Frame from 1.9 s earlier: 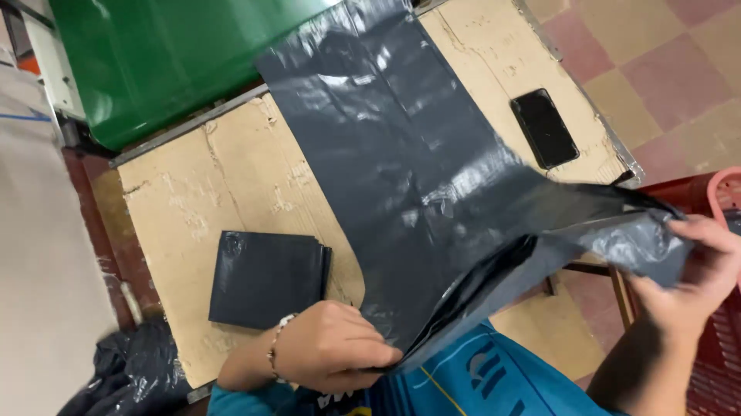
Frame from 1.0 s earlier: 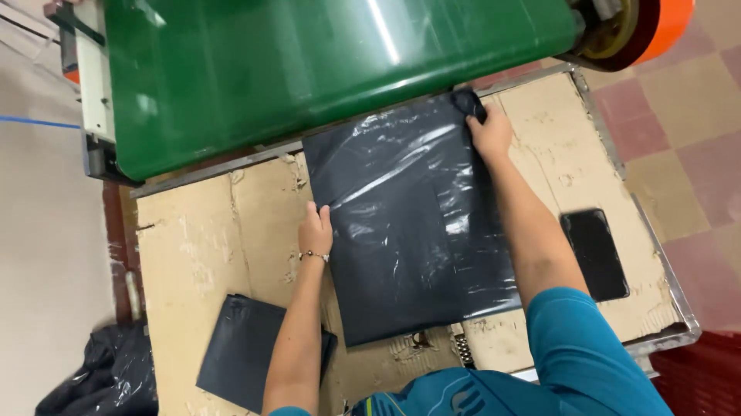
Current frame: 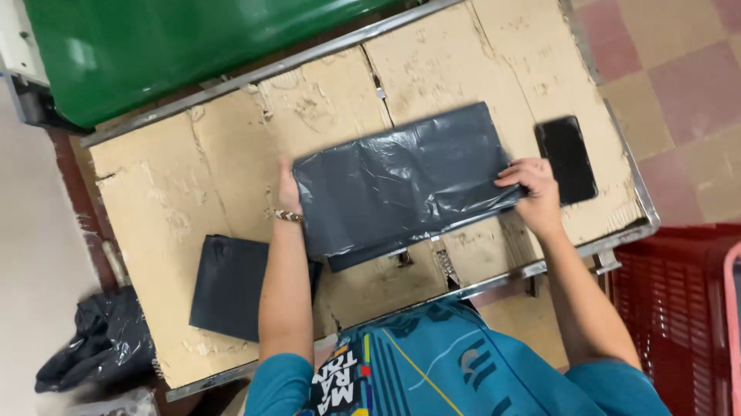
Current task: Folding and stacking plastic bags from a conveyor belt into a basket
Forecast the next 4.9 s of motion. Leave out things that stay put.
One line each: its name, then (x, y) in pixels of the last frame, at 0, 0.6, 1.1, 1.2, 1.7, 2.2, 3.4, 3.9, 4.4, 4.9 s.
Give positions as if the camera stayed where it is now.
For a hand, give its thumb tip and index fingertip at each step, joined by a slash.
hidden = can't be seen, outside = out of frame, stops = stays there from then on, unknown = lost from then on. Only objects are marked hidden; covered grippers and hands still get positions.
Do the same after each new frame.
black plastic bag: (405, 185) (418, 196) (418, 192) (430, 194) (459, 197) (458, 210) (225, 343) (346, 383) outside outside
folded black plastic bag: (237, 289) (237, 289) (237, 289) (237, 289) (237, 289) (237, 289) (271, 304) (324, 350) hidden hidden
left hand: (284, 157)/(308, 154) (388, 199)/(365, 167) (377, 263)/(379, 255) (404, 270)/(404, 267) (419, 183)/(409, 174) (433, 173)/(425, 165) (228, 267)/(210, 259) (326, 368)/(343, 358) (561, 380)/(554, 374) (566, 370)/(558, 364)
right hand: (491, 186)/(495, 182) (392, 178)/(392, 154) (409, 242)/(412, 195) (408, 282)/(400, 246) (495, 230)/(486, 226) (499, 223)/(505, 220) (306, 289)/(316, 255) (371, 343)/(357, 313) outside (728, 349)/(722, 345)

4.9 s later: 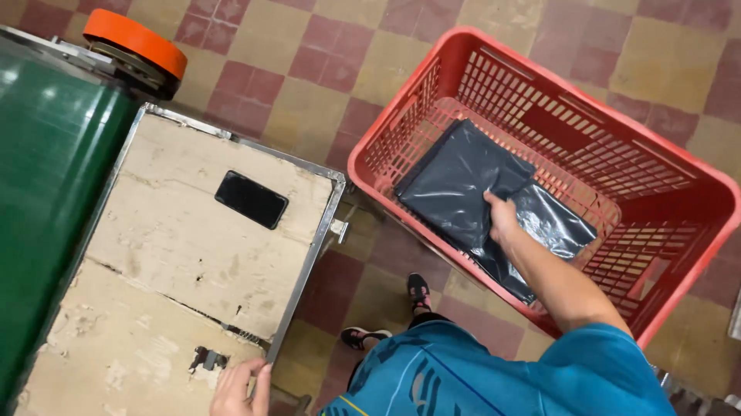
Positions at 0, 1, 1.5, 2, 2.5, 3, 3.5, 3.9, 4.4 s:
black plastic bag: (465, 185) (359, 267) hidden hidden hidden hidden hidden hidden hidden
left hand: (266, 364)/(266, 362) (210, 415)/outside outside outside outside outside outside outside (26, 386)/(51, 375)

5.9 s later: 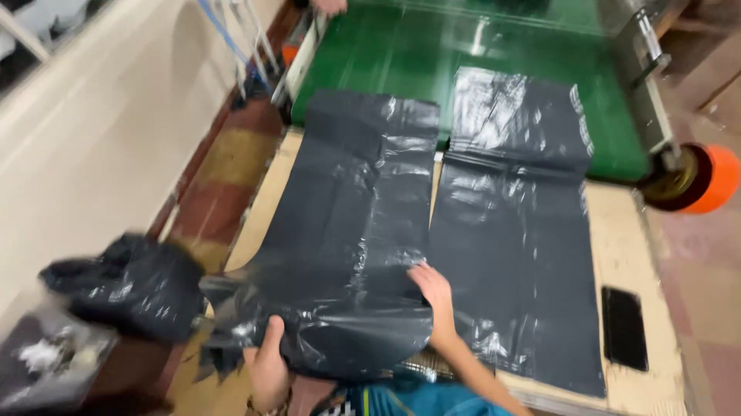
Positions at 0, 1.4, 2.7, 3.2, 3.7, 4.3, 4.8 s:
black plastic bag: (347, 237) (349, 205) (339, 251) (324, 257) (335, 241) (337, 295) (369, 270)
left hand: (273, 321)/(256, 311) (376, 239)/(366, 209) (304, 194)/(294, 190) (296, 105)/(306, 138) (292, 288)/(290, 280) (344, 316)/(346, 320) (319, 260)/(315, 255)
right hand: (409, 306)/(417, 281) (418, 197)/(433, 201) (443, 220)/(441, 198) (612, 8)/outside (352, 312)/(345, 268) (348, 358)/(337, 334) (411, 304)/(401, 306)

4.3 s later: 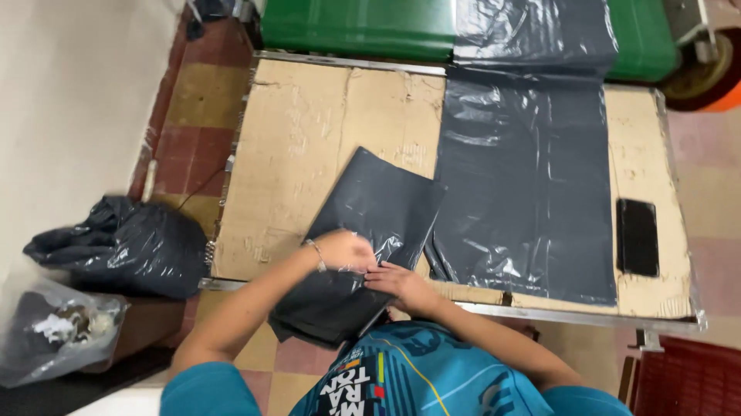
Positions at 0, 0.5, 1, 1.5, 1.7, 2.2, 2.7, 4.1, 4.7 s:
black plastic bag: (361, 245) (387, 213) (324, 211) stops
black plastic bag: (529, 144) (529, 144) (518, 150) (534, 136) (553, 164) (547, 201) (489, 183) (499, 217) (503, 214)
left hand: (370, 264)/(371, 267) (332, 208)/(327, 203) (427, 273)/(454, 238) (451, 240)/(466, 241) (475, 278)/(470, 272) (474, 143)/(455, 151) (439, 114)/(423, 108) (443, 187)/(437, 161) (448, 259)/(454, 243)
right hand: (381, 304)/(367, 283) (436, 243)/(425, 246) (569, 271)/(605, 286) (649, 216)/(677, 200) outside/(719, 265) (712, 184)/(734, 177) (569, 108)/(581, 102) (570, 252)/(570, 230) (539, 226)/(555, 197)

